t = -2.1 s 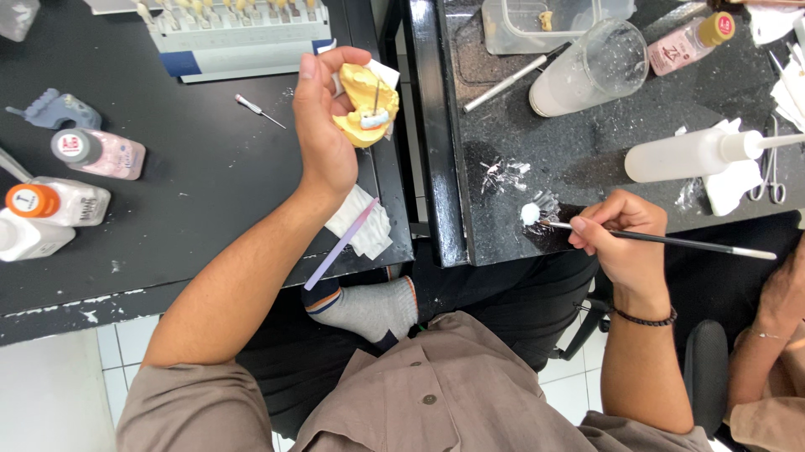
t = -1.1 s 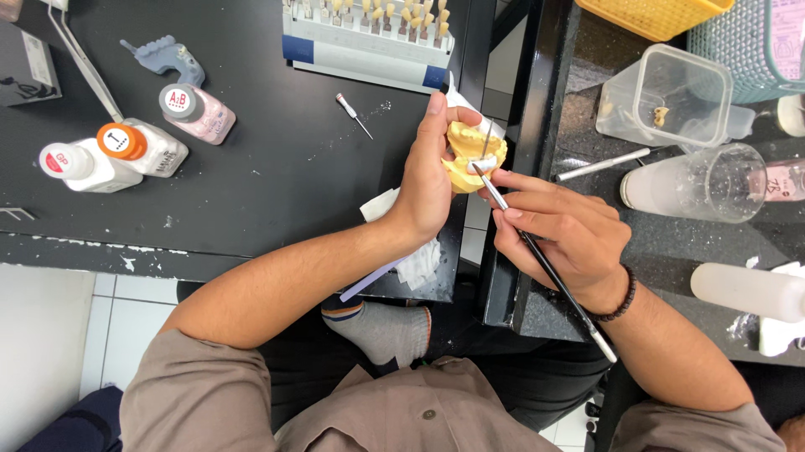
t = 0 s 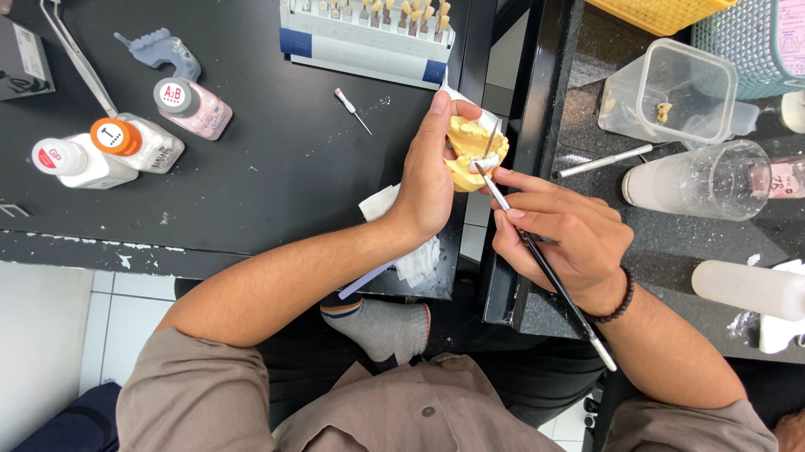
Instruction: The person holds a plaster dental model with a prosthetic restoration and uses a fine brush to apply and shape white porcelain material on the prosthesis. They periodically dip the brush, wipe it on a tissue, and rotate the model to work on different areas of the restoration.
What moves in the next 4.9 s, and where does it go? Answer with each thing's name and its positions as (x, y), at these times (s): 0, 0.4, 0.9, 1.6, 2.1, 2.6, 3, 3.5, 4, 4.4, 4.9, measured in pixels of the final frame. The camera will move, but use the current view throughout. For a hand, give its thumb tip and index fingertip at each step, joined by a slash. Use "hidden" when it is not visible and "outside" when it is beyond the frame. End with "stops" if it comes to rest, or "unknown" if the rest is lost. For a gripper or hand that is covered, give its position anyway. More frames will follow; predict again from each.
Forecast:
yellow plaster dental model: (475, 153) (476, 153) (476, 155) (476, 156) (475, 156) (466, 144) (465, 131) (461, 124) (463, 126) (470, 141) (496, 165)
fine black-handled brush: (545, 265) (542, 268) (542, 269) (532, 272) (544, 276) outside outside (431, 319) (492, 360) (637, 334) (571, 220)
folded white tissue: (468, 105) (470, 106) (469, 107) (471, 107) (471, 108) (479, 102) (477, 167) (484, 104) (486, 107) (493, 114) (519, 115)
left hand: (432, 104)/(478, 120) (432, 104)/(476, 118) (435, 106)/(475, 119) (434, 108)/(473, 120) (436, 106)/(475, 119) (423, 87)/(473, 112) (418, 75)/(470, 99) (411, 71)/(467, 87) (415, 71)/(468, 91) (427, 77)/(484, 111) (478, 138)/(511, 123)
right hand: (495, 208)/(515, 209) (493, 208)/(512, 210) (494, 210)/(515, 211) (490, 212)/(509, 217) (508, 217)/(527, 216) outside outside/(797, 215) (417, 300)/(415, 277) (458, 303)/(457, 291) (591, 262)/(611, 258) (505, 197)/(561, 184)

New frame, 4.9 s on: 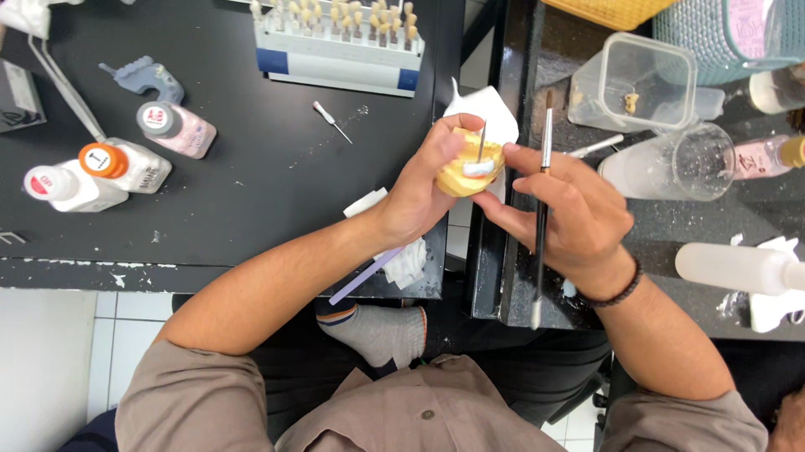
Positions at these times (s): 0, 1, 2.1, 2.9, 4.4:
yellow plaster dental model: (470, 163) (471, 116) (482, 127) (497, 156) (498, 162)
fine black-handled brush: (542, 210) (710, 319) (725, 331) (607, 250) (611, 262)
folded white tissue: (488, 114) (498, 143) (505, 154) (502, 114) (497, 111)
left hand: (450, 138)/(483, 122) (478, 159)/(466, 83) (488, 174)/(481, 103) (499, 197)/(499, 127) (503, 208)/(501, 129)
right hand: (480, 193)/(529, 176) (657, 277)/(659, 273) (657, 275)/(669, 280) (540, 200)/(558, 193) (542, 207)/(563, 201)

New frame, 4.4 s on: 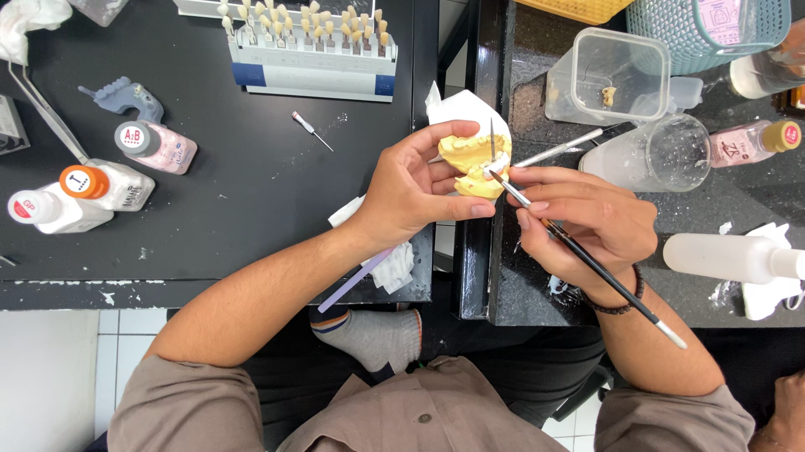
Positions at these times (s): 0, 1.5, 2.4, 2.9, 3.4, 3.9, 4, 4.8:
fine black-handled brush: (587, 259) (577, 269) (581, 270) (579, 273) (597, 273) (580, 282) (583, 284) (576, 279)
folded white tissue: (470, 113) (464, 110) (464, 111) (464, 112) (436, 84) (440, 104) stops
left hand: (481, 209)/(477, 130) (484, 213)/(476, 127) (484, 215)/(475, 127) (483, 216)/(478, 130) (483, 216)/(458, 122) (486, 222)/(456, 129) stops
right hand: (518, 207)/(536, 201) (512, 215)/(534, 212) (515, 214)/(538, 212) (514, 223)/(535, 216) (533, 217)/(554, 214) (517, 232)/(544, 229) (517, 233)/(545, 231) (514, 232)/(538, 226)

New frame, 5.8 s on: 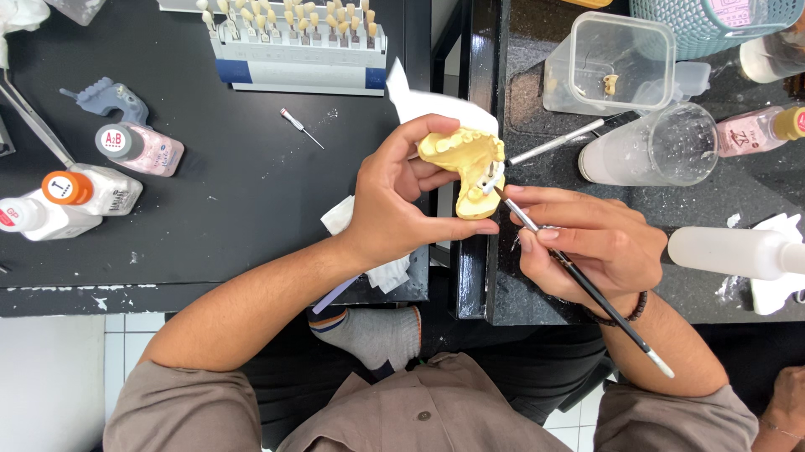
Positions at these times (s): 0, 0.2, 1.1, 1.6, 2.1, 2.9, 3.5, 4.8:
yellow plaster dental model: (470, 167) (471, 166) (472, 168) (460, 171) (433, 197) (439, 215) (394, 122) (369, 86)
fine black-handled brush: (584, 281) (581, 280) (579, 280) (609, 272) (595, 268) (571, 295) outside (413, 316)
folded white tissue: (440, 108) (447, 114) (458, 116) (486, 131) (466, 204) (448, 231) (447, 164) (428, 127)
left hand: (484, 226)/(458, 127) (482, 223)/(461, 127) (479, 218)/(467, 131) (447, 170)/(474, 121) (445, 149)/(461, 210) (460, 176)/(448, 219) (365, 70)/(453, 123) (320, 41)/(418, 70)
right hand: (518, 229)/(543, 223) (517, 228)/(540, 222) (515, 228)/(539, 222) (562, 212)/(590, 208) (521, 220)/(539, 214) (477, 232)/(500, 232) (732, 135)/(748, 151) (393, 290)/(399, 284)

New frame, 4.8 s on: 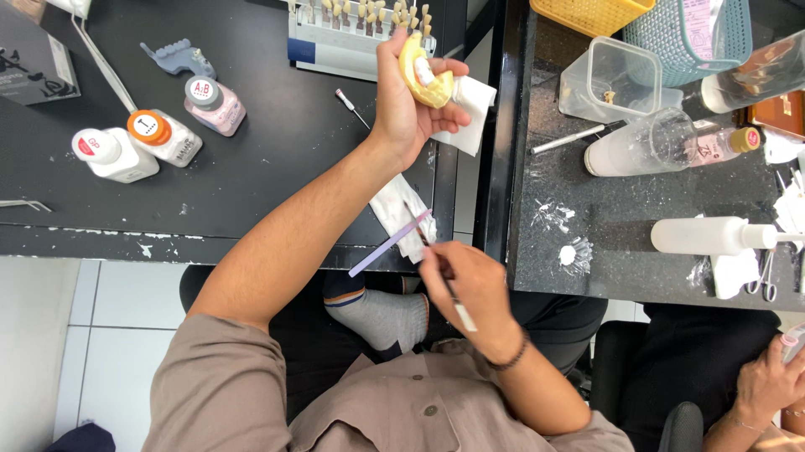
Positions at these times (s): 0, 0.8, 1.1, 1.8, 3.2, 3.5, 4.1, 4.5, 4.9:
yellow plaster dental model: (424, 73) (468, 168) stops
fine black-handled brush: (445, 277) (600, 214) (597, 219) (595, 215) (588, 232) stops
folded white tissue: (469, 113) (445, 191) (446, 189) (450, 185) (437, 198) (437, 198) (437, 199) (441, 196) (443, 194)
left hand: (392, 29)/(464, 66) (492, 133)/(464, 170) (491, 137)/(467, 166) (493, 137)/(467, 167) (494, 136)/(467, 176) (494, 137)/(464, 176) (494, 136)/(472, 176) stops
right hand: (428, 254)/(434, 248) (517, 178)/(541, 180) (513, 174)/(533, 181) stops

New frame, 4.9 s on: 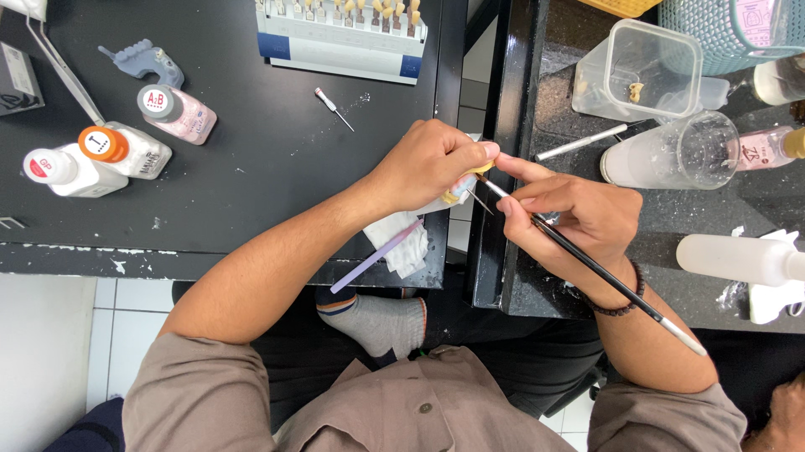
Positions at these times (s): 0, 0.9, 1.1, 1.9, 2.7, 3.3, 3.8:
fine black-handled brush: (591, 264) (621, 275) (615, 268) (583, 275) (582, 275) (600, 270) (586, 271)
folded white tissue: (433, 207) (431, 211) (430, 214) (454, 223) stops
left hand: (492, 149)/(465, 179) (492, 151)/(458, 186) (493, 150)/(461, 189) (489, 145)/(482, 200) (487, 145)/(483, 196) (487, 145)/(484, 195) (487, 144)/(478, 199)
right hand: (504, 193)/(524, 204) (519, 198)/(538, 213) (520, 199)/(539, 208) (503, 209)/(526, 210) (501, 206)/(525, 209) (515, 204)/(536, 208) (502, 204)/(528, 209)

